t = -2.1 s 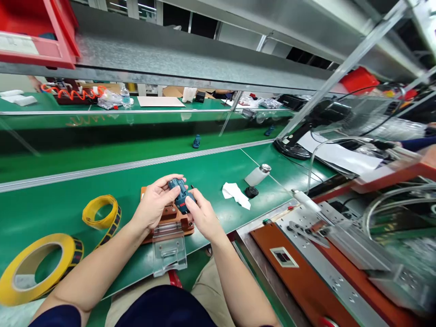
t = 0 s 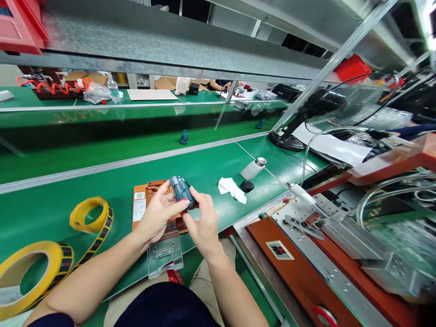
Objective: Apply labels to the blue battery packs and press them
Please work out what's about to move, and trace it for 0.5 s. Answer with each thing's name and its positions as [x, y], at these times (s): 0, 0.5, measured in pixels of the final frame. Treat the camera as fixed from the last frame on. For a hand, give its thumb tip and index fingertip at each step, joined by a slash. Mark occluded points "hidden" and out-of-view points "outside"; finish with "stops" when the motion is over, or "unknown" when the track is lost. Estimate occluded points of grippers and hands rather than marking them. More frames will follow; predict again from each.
left hand: [189, 200]/[183, 180] [182, 190]/[182, 182]

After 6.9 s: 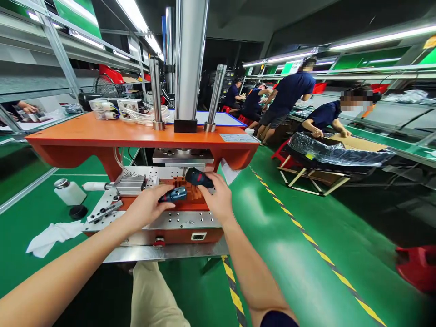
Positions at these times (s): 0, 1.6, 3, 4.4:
blue battery pack: [174, 195] [185, 189] hidden hidden
blue battery pack: [198, 178] [229, 235] hidden hidden
left hand: [174, 202]/[176, 188] [79, 230]/[80, 216] unknown
right hand: [199, 184]/[201, 175] [236, 223]/[239, 217] outside outside

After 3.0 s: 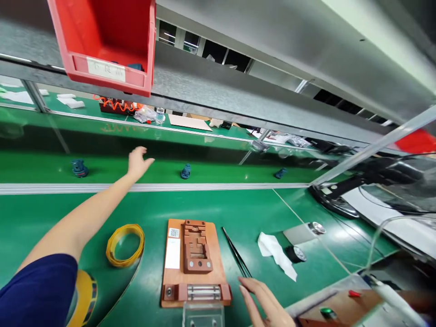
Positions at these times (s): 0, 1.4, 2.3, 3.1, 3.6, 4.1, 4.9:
black tweezers: [236, 253] [236, 253] [236, 253] [235, 252] [237, 251] [243, 244] [193, 240]
yellow label roll with coiled strip: [125, 246] [125, 246] [125, 246] [125, 246] [127, 256] [126, 273] [131, 291]
clear hinged jig lid: [203, 316] [203, 316] outside [210, 271] stops
blue battery pack: [186, 172] [207, 192] [198, 244] stops
left hand: [155, 160]/[145, 151] [205, 183]/[209, 182] outside [194, 266]/[192, 254] [155, 230]/[145, 239] [143, 257]/[134, 243] [131, 265]/[129, 269]
right hand: [247, 293]/[240, 283] [231, 226]/[223, 223] [196, 260]/[193, 226] [242, 265]/[240, 256] [246, 266]/[241, 259] [237, 256]/[230, 248] [171, 254]/[173, 249]

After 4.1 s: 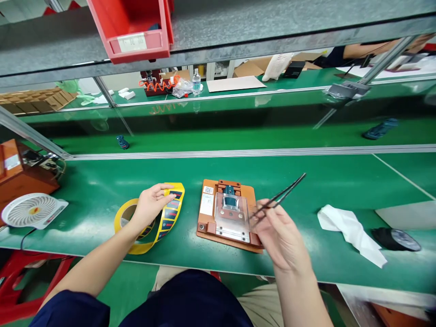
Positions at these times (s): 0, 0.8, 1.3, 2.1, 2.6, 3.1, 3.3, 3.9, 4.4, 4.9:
black tweezers: [278, 198] [213, 186] [271, 178] [269, 179] [271, 181] [273, 180] [272, 181] [303, 192] [285, 210] [285, 210]
yellow label roll with coiled strip: [169, 205] [171, 215] [176, 199] [168, 196] stops
clear hinged jig lid: [232, 214] [232, 214] [232, 214] [232, 214] [232, 214] [232, 214] [232, 214] [237, 215] [234, 265] [235, 261]
left hand: [178, 195]/[174, 189] [170, 198]/[170, 203] [187, 188]/[177, 176] [229, 241]/[238, 226] [230, 241]/[237, 226] [230, 240]/[237, 225] [235, 241]/[237, 212] [238, 219]/[232, 186] [229, 291]/[238, 290] [227, 267]/[242, 262]
right hand: [267, 207]/[263, 202] [195, 192]/[199, 191] [250, 184]/[250, 185] [249, 186]/[249, 187] [249, 187]/[250, 188] [250, 188]/[250, 189] [249, 188]/[250, 188] [278, 201]/[278, 201] [254, 219]/[241, 209] [237, 210]/[226, 205]

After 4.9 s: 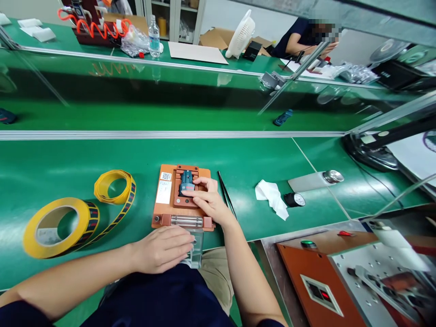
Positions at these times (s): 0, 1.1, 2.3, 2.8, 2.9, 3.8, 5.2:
blue battery pack: [187, 183] [214, 194] [201, 195] [222, 192] [225, 192] [222, 197] [283, 259]
left hand: [181, 253]/[195, 246] [225, 190]/[222, 173] [213, 170]/[208, 184] [224, 183]/[223, 169] [237, 203]/[227, 168] [223, 184]/[224, 169] unknown
right hand: [193, 196]/[183, 191] [229, 204]/[217, 206] [199, 216]/[200, 191] [214, 211]/[233, 187] [219, 212]/[237, 188] [211, 215]/[228, 193] [272, 277]/[312, 269]

